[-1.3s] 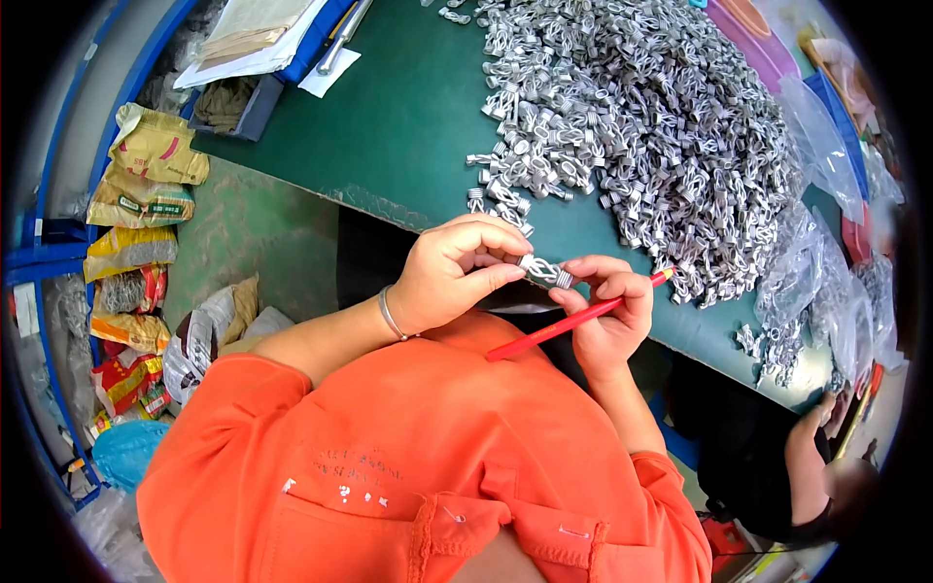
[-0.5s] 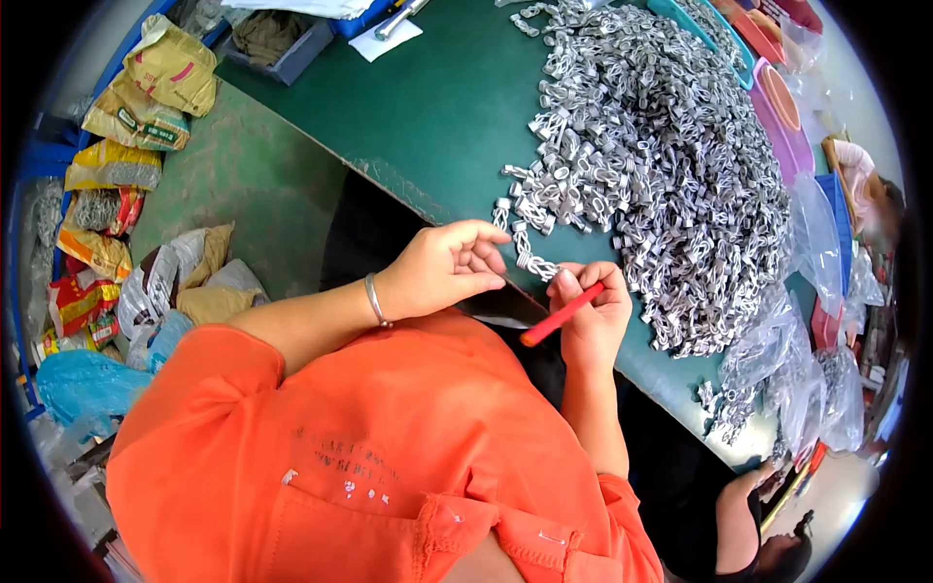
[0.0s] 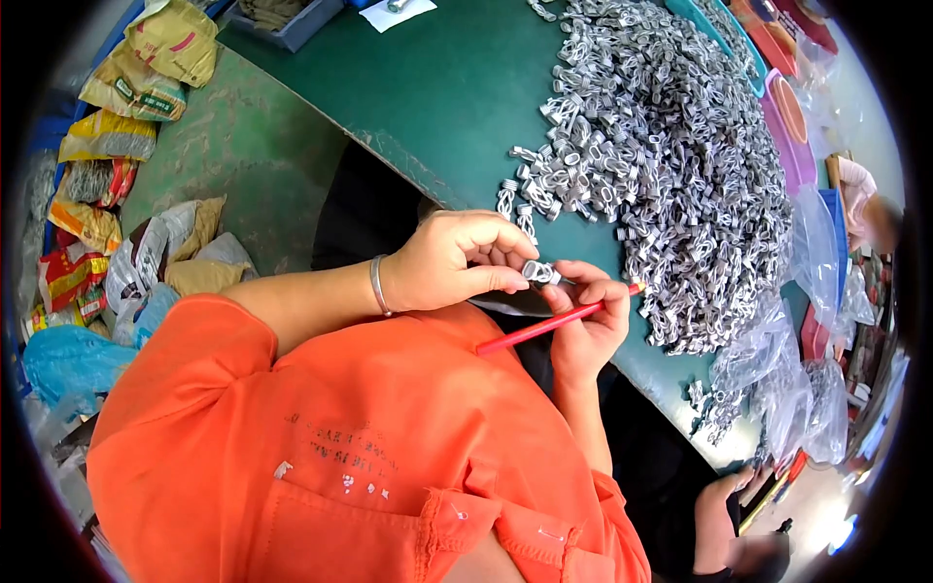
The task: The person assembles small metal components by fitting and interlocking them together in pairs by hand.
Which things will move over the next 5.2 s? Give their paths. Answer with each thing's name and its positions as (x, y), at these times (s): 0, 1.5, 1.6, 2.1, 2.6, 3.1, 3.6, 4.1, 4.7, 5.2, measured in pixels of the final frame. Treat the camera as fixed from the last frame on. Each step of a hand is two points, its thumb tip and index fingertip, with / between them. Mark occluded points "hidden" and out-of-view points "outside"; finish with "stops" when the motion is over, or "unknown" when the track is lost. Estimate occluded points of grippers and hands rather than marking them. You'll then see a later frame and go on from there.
red pencil: (558, 319) (553, 271) (544, 249) (587, 304) (578, 326) (573, 280) (576, 321) (556, 319) (572, 305) (574, 308)
small silver metal component: (506, 198) (506, 198) (506, 198) (506, 198) (506, 198) (506, 198) (506, 198) (506, 198) (532, 240) (541, 262)
small silver metal component: hidden hidden hidden (572, 243) (556, 270) (505, 271) hidden hidden hidden hidden
small silver metal component: hidden hidden hidden (557, 228) (557, 228) (557, 228) (549, 265) (517, 286) hidden hidden
left hand: (514, 277)/(529, 256) (476, 277)/(493, 269) (472, 274)/(489, 268) (511, 265)/(524, 246) (534, 276)/(546, 257) (497, 280)/(511, 266) (527, 272)/(540, 249) (493, 274)/(504, 256) (515, 210)/(525, 214) (518, 265)/(538, 239)
right hand: (547, 287)/(581, 295) (545, 240)/(568, 254) (536, 217)/(554, 222) (586, 252)/(609, 267) (573, 276)/(599, 282) (570, 252)/(588, 261) (571, 272)/(591, 279) (530, 300)/(557, 308) (580, 262)/(593, 265) (563, 281)/(595, 284)

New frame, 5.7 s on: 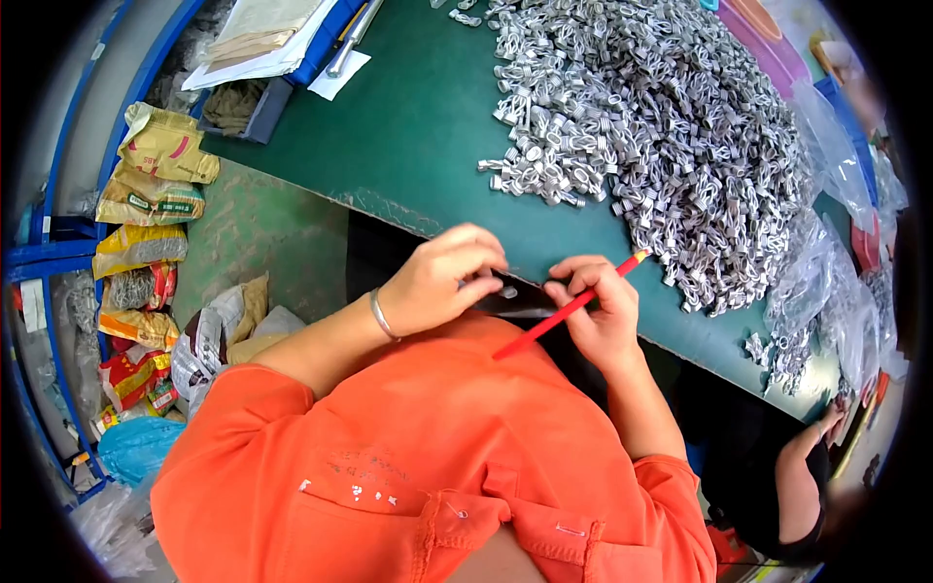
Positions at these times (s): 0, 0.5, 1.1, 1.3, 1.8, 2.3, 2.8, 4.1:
red pencil: (571, 306) (606, 241) (621, 301) (610, 318) (599, 319) (596, 266) (643, 308) (580, 247)
small silver metal component: hidden hidden (590, 241) (575, 256) (574, 272) hidden hidden hidden
left hand: (492, 285)/(499, 270) (546, 232)/(549, 181) (560, 266)/(561, 222) (555, 262)/(559, 240) (554, 285)/(557, 254) (510, 305)/(516, 296) (541, 274)/(556, 244) (502, 279)/(514, 265)
right hand: (552, 288)/(575, 290) (599, 214)/(614, 218) (611, 256)/(639, 276) (599, 269)/(627, 279) (588, 285)/(619, 283) (580, 235)/(605, 240) (617, 252)/(631, 255) (563, 218)/(584, 220)

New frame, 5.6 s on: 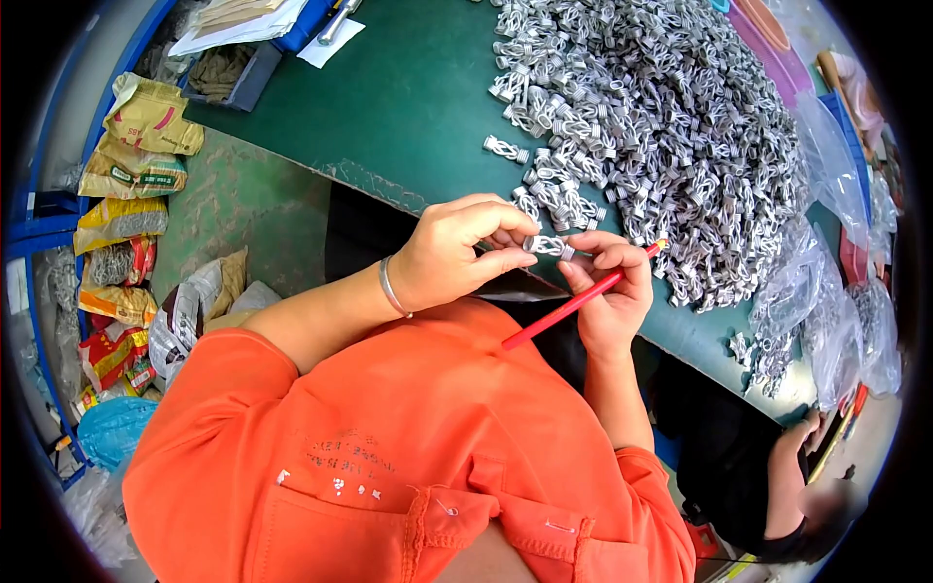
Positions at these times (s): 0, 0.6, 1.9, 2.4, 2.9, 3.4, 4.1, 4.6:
red pencil: (583, 296) (573, 244) (550, 254) (574, 295) (577, 314) (579, 294) (576, 292) (572, 253)
small silver metal component: hidden hidden hidden (533, 248) (525, 277) hidden hidden hidden
small silver metal component: hidden hidden hidden (528, 212) (528, 212) (530, 218) (545, 253) hidden
left hand: (529, 258)/(530, 230) (499, 269)/(503, 253) (483, 267)/(491, 245) (506, 248)/(514, 227) (500, 280)/(508, 269) (515, 215)/(519, 209) (517, 234)/(526, 233) (491, 275)/(499, 272)
right hand: (564, 265)/(598, 262) (556, 223)/(577, 225) (529, 238)/(554, 238) (557, 258)/(584, 259) (555, 282)/(584, 286) (570, 260)/(591, 264) (555, 268)/(589, 267) (551, 232)/(577, 229)

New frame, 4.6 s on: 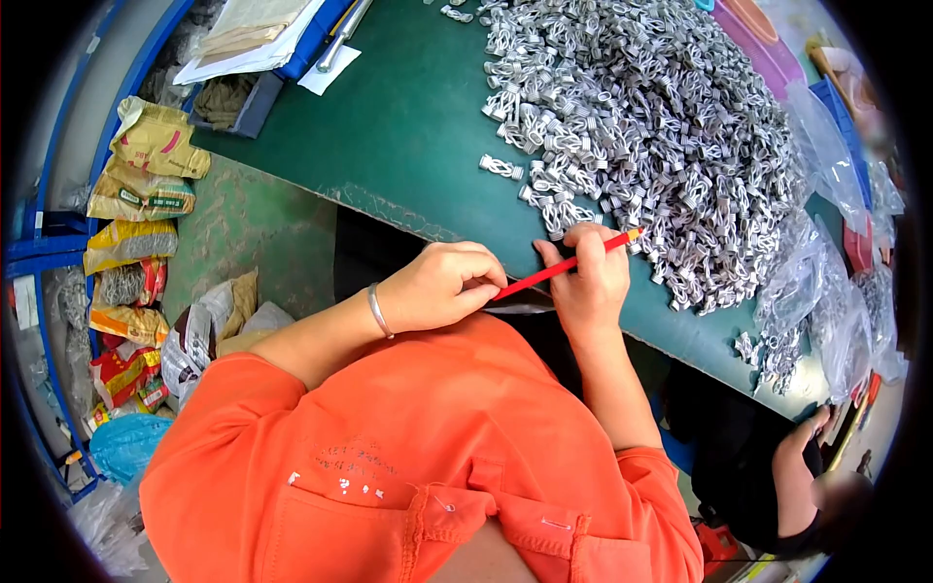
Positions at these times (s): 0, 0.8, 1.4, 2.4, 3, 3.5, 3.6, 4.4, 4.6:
red pencil: (569, 264) (573, 302) (575, 306) (567, 297) (578, 325) (563, 252) (566, 247) (555, 265) (570, 262)
small silver metal component: hidden hidden hidden (537, 250) (524, 282) hidden hidden hidden hidden
left hand: (491, 289)/(499, 285) (520, 259)/(525, 240) (520, 277)/(522, 265) (517, 248)/(529, 229) (502, 279)/(508, 266) (515, 233)/(528, 190) (533, 229)/(549, 181) (517, 226)/(521, 203) (522, 245)/(523, 222)
right hand: (548, 245)/(571, 240) (551, 266)/(581, 276) (554, 278)/(588, 276) (543, 268)/(576, 267) (551, 292)/(584, 293) (554, 239)/(568, 232) (554, 233)/(572, 223) (543, 249)/(555, 237) (566, 244)/(575, 239)

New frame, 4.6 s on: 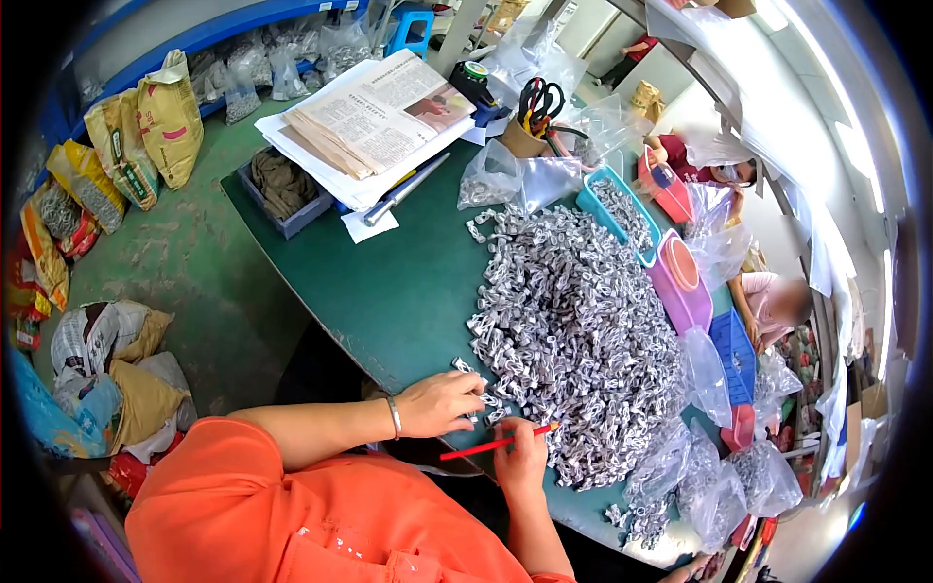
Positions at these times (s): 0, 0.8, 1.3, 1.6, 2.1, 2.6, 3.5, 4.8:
red pencil: (499, 443) (516, 452) (517, 476) (507, 480) (496, 439) (505, 447) (504, 472) (502, 466)
small silver metal component: hidden hidden (488, 441) (486, 443) (473, 352) hidden hidden hidden
small silver metal component: hidden hidden (502, 414) (502, 414) (500, 414) (517, 416) (492, 441) hidden
small silver metal component: hidden hidden hidden hidden hidden hidden (500, 400) (485, 433)
left hand: (471, 425)/(477, 411) (472, 422)/(485, 406) (470, 444)/(479, 434) (474, 446)/(481, 433) (459, 346)/(463, 340) (495, 168)/(489, 169) (472, 446)/(483, 432) (465, 431)/(476, 423)
right hand: (497, 430)/(507, 429) (517, 430)/(528, 436) (511, 441)/(518, 446) (505, 448)/(518, 451) (488, 421)/(507, 425) (507, 425)/(518, 432) (498, 451)/(519, 453) (493, 443)/(513, 449)

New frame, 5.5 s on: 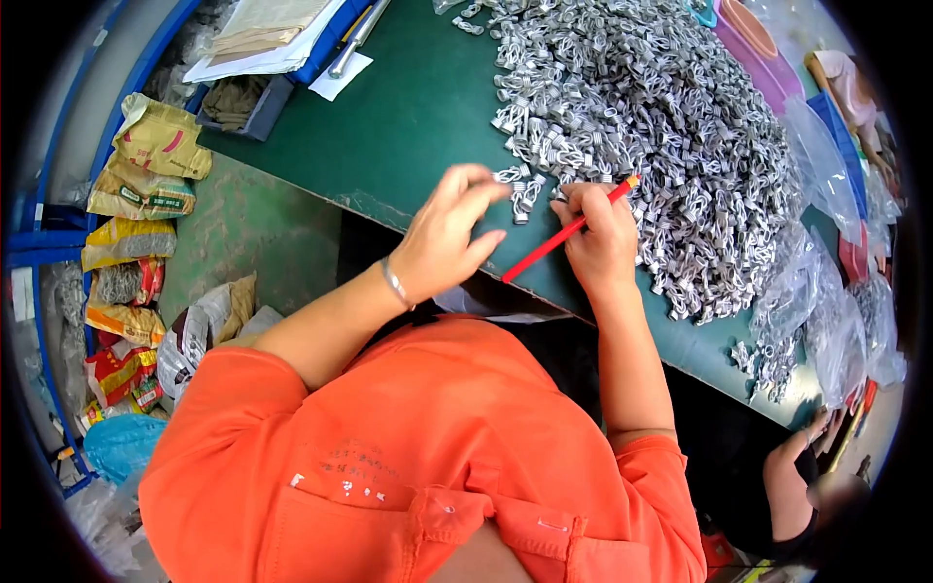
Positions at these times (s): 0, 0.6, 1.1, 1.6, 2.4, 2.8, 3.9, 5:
red pencil: (571, 227) (604, 318) (594, 321) (584, 338) (591, 321) (580, 327) (576, 317) (596, 312)
small silver metal component: hidden (561, 257) (545, 275) (538, 291) hidden hidden hidden hidden
small silver metal component: hidden (572, 242) (572, 242) (572, 242) (553, 265) (541, 274) (542, 277) (528, 258)
left hand: (498, 231)/(505, 197) (522, 265)/(532, 215) (521, 281)/(529, 263) (521, 297)/(528, 273) (520, 278)/(528, 253) (519, 279)/(526, 256) (513, 286)/(520, 268) (513, 270)/(508, 256)
right hand: (562, 209)/(575, 204) (586, 264)/(604, 271) (574, 270)/(587, 277) (559, 309)/(592, 307) (581, 265)/(599, 270) (564, 278)/(586, 280) (557, 294)/(591, 287) (554, 267)/(547, 266)

